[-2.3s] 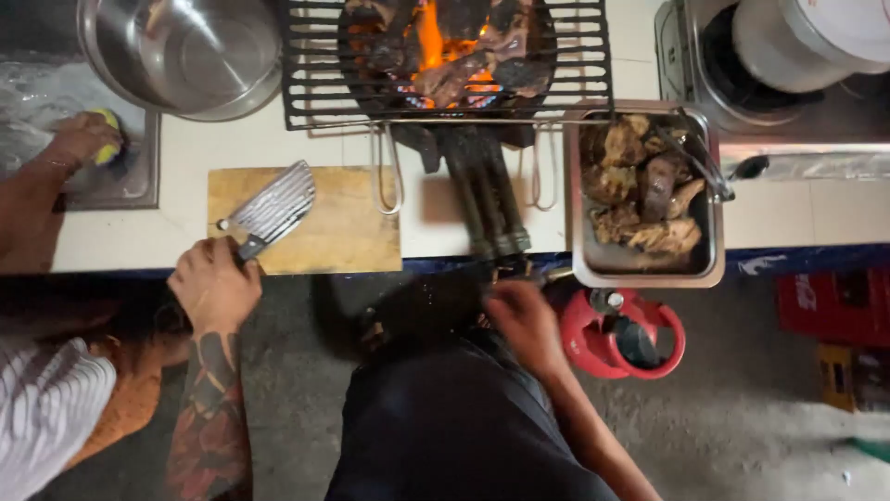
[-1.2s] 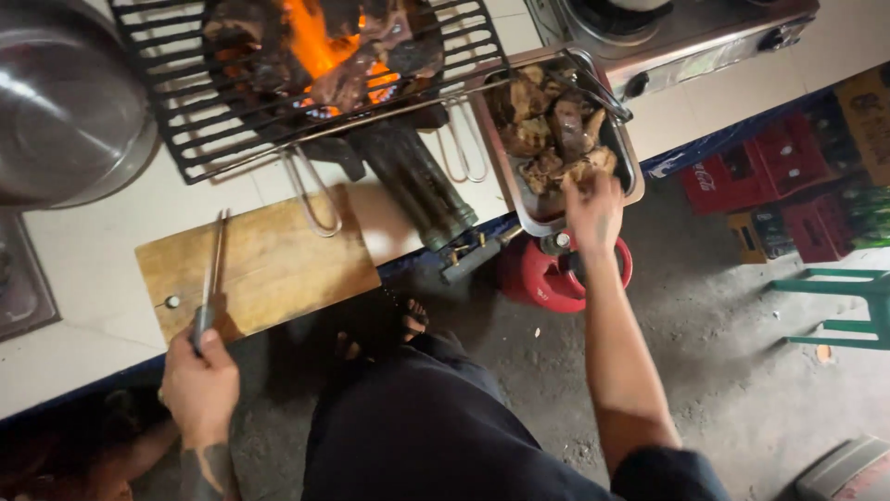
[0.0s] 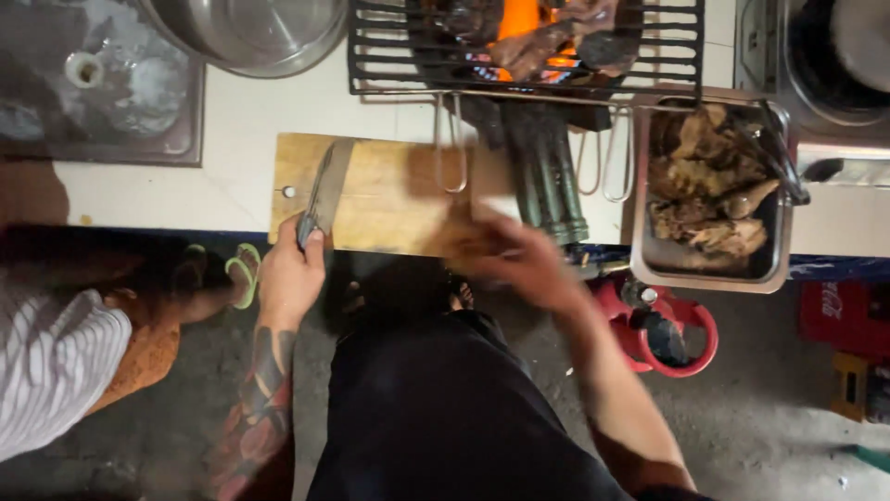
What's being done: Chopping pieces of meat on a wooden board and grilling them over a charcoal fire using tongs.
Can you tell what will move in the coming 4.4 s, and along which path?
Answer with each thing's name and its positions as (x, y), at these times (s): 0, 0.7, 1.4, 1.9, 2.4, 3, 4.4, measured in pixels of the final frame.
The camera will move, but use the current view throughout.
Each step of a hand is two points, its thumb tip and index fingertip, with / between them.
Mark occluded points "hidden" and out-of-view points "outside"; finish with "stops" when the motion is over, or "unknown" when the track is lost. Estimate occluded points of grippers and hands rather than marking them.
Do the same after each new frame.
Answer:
cleaver with black handle: (318, 192) (296, 199) (307, 195) (331, 183) (316, 203) (326, 201) (262, 201)
browned wedge-shaped chunk of meat: (470, 244) (355, 199) (357, 191) (355, 190) (359, 195) (368, 198) (403, 206)
left hand: (317, 231)/(305, 219) (268, 244)/(260, 216) (284, 234)/(276, 224) (308, 223)/(298, 200) (286, 252)/(280, 224) (300, 243)/(294, 221) (243, 251)/(227, 216)
right hand: (461, 273)/(465, 228) (342, 224)/(368, 182) (350, 208)/(363, 199) (348, 211)/(364, 189) (350, 210)/(368, 203) (357, 214)/(378, 191) (330, 190)/(337, 172)

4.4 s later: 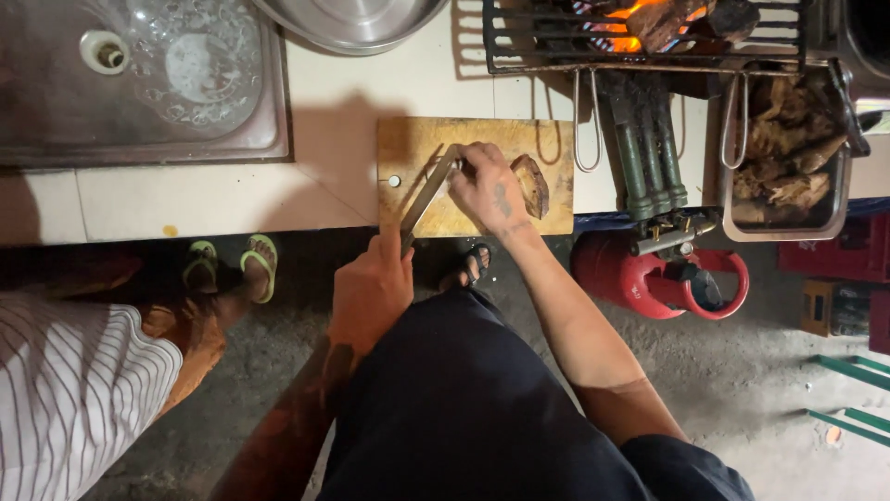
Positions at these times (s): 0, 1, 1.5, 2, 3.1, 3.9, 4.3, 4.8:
cleaver with black handle: (428, 192) (436, 190) (445, 162) (451, 171) (459, 162) (464, 155) (460, 200) (445, 183)
bunch of pale meat slices: (456, 167) (447, 174) (451, 177) (444, 170) (443, 175) (447, 174) (445, 173) (426, 171)
left hand: (411, 246)/(393, 211) (420, 251)/(403, 236) (433, 212)/(417, 183) (437, 226)/(425, 214) (448, 212)/(431, 193) (453, 208)/(440, 182) (445, 254)/(430, 243) (432, 235)/(418, 210)
right hand: (452, 173)/(455, 153) (451, 180)/(457, 167) (454, 183)/(459, 160) (452, 180)/(459, 168) (456, 188)/(462, 178) (461, 194)/(471, 183) (467, 195)/(470, 190) (477, 189)/(482, 179)

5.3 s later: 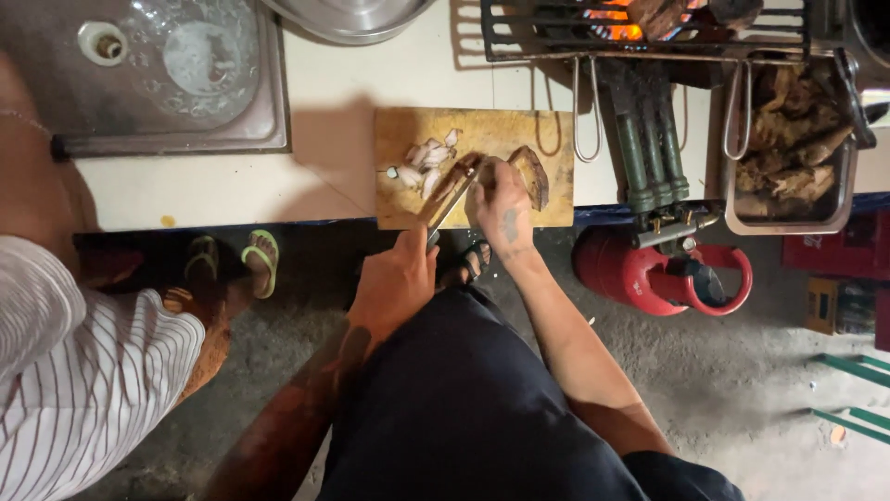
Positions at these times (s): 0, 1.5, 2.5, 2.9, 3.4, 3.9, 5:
cleaver with black handle: (451, 199) (403, 191) (617, 163) (791, 175) (848, 166) (359, 197) (521, 202)
bunch of pale meat slices: (427, 161) (429, 163) (673, 131) (777, 185) (756, 202) stops
left hand: (436, 253)/(424, 229) (396, 229)/(395, 234) (633, 207)/(624, 167) (793, 204)/(769, 190) (815, 206)/(814, 181) (362, 249)/(373, 261) (495, 256)/(487, 235)
right hand: (475, 186)/(487, 171) (430, 204)/(443, 138) (655, 159)/(730, 89) (760, 196)/(789, 171) (811, 203)/(819, 192) (497, 210)/(499, 178) (632, 177)/(623, 165)

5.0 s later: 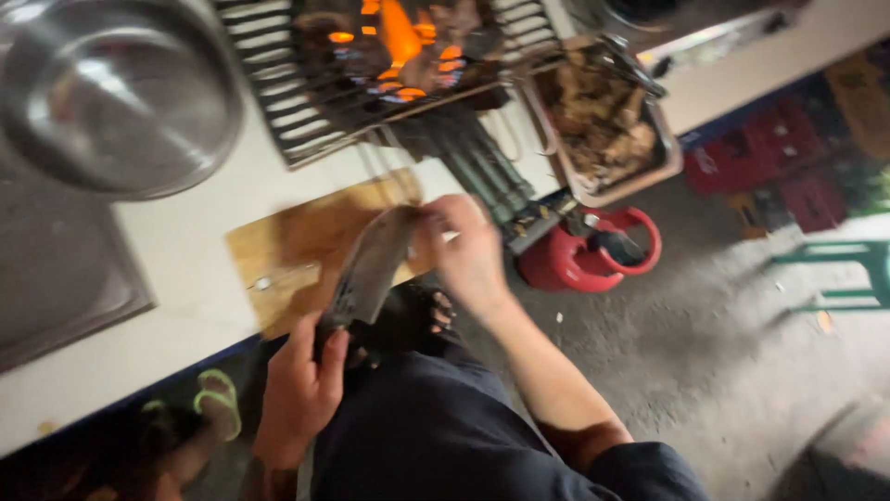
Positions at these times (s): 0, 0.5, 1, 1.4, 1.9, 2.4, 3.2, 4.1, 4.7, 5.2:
cleaver with black handle: (367, 271) (300, 252) stops
metal tongs: (633, 67) (633, 67) (633, 67) (633, 67) (633, 57) (675, 51) (307, 59) outside outside outside
left hand: (338, 338)/(332, 319) (322, 306)/(300, 292) (423, 272)/(413, 263) (521, 235)/(515, 226) (560, 221)/(554, 214) (624, 175)/(603, 143) (287, 115)/(262, 91) (337, 14)/(350, 0) outside outside
right hand: (434, 218)/(423, 211) (615, 122)/(620, 116) (632, 230)/(620, 198) (760, 153)/(759, 102) (640, 58)/(636, 57) (670, 57)/(657, 72) (619, 226)/(619, 226) (562, 330)/(560, 331) (558, 343)/(555, 347) (561, 348)/(556, 353)

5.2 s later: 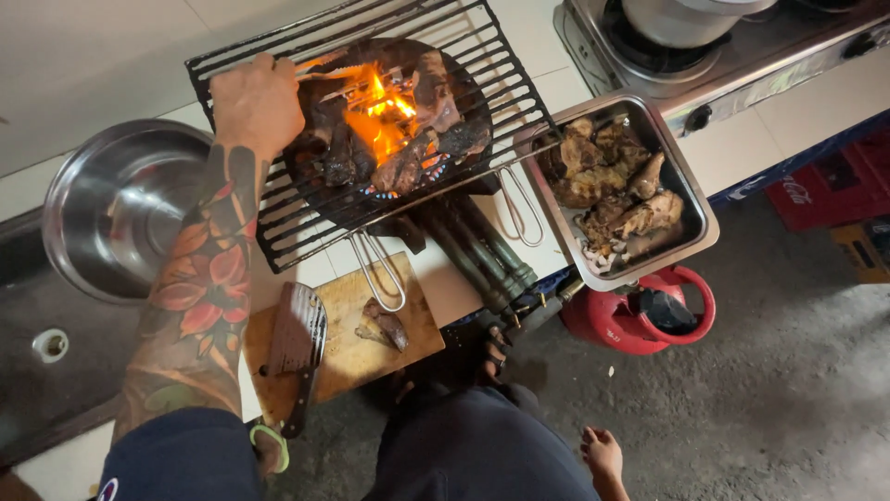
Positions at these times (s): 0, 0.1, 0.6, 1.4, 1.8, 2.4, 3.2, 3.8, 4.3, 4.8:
metal tongs: (320, 72) (324, 71) (297, 55) (299, 250) (293, 278) (292, 138) (319, 109) (296, 171) (349, 197) (347, 193)
large charred piece of meat: (355, 61) (357, 60) (352, 38) (375, 190) (369, 215) (357, 99) (381, 93) stops
left hand: (288, 94)/(282, 76) (289, 95)/(283, 81) (259, 79)/(266, 81) (258, 289)/(265, 269) (246, 318)/(257, 297) (256, 170)/(268, 158) (280, 141)/(285, 124) (281, 205)/(270, 186) (325, 236)/(322, 216) (318, 216)/(318, 198)
right hand: (588, 427)/(584, 430) (588, 428)/(584, 433) (587, 423)/(584, 426) (390, 223)/(393, 166) (368, 246)/(372, 225) (601, 281)/(617, 258) (594, 336)/(600, 324) (609, 296)/(609, 309) (578, 351)/(582, 350) (572, 375)/(577, 377)

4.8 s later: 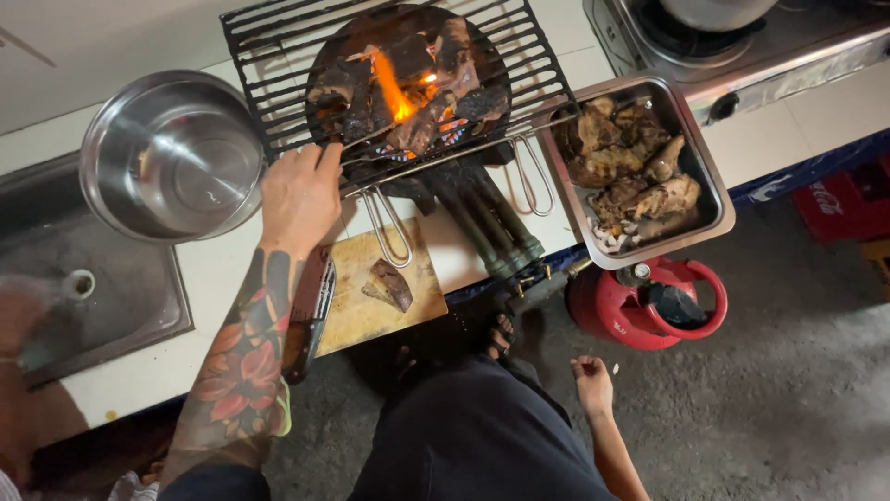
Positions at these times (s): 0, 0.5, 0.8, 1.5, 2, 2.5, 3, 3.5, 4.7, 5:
metal tongs: (364, 146) (365, 145) (378, 145) (385, 153) (382, 125) (358, 110) (367, 141) (392, 173) (420, 140) (423, 157)
elongated pinkish-brown piece of meat: (420, 125) (421, 118) (421, 118) (426, 114) (448, 99) (510, 75) stops
small piece of meat charred on one side: (481, 103) (481, 103) (481, 103) (481, 103) (481, 103) (409, 94) (413, 113) (440, 143) (460, 88) (473, 77)
left hand: (335, 166)/(336, 148) (335, 164)/(335, 148) (351, 161)/(348, 145) (377, 178)/(367, 162) (361, 149)/(356, 141) (327, 139)/(335, 136) (336, 177)/(350, 175) (357, 216)/(370, 206) (405, 194)/(396, 168) (417, 191)/(398, 173)
right hand: (574, 359)/(578, 362) (572, 366)/(578, 368) (569, 369)/(575, 372) (565, 370)/(570, 374) (566, 370)/(574, 372) (563, 373)/(570, 376) (597, 294)/(601, 293) (436, 149)/(444, 151) (562, 249)/(575, 237) (581, 214)/(594, 200)

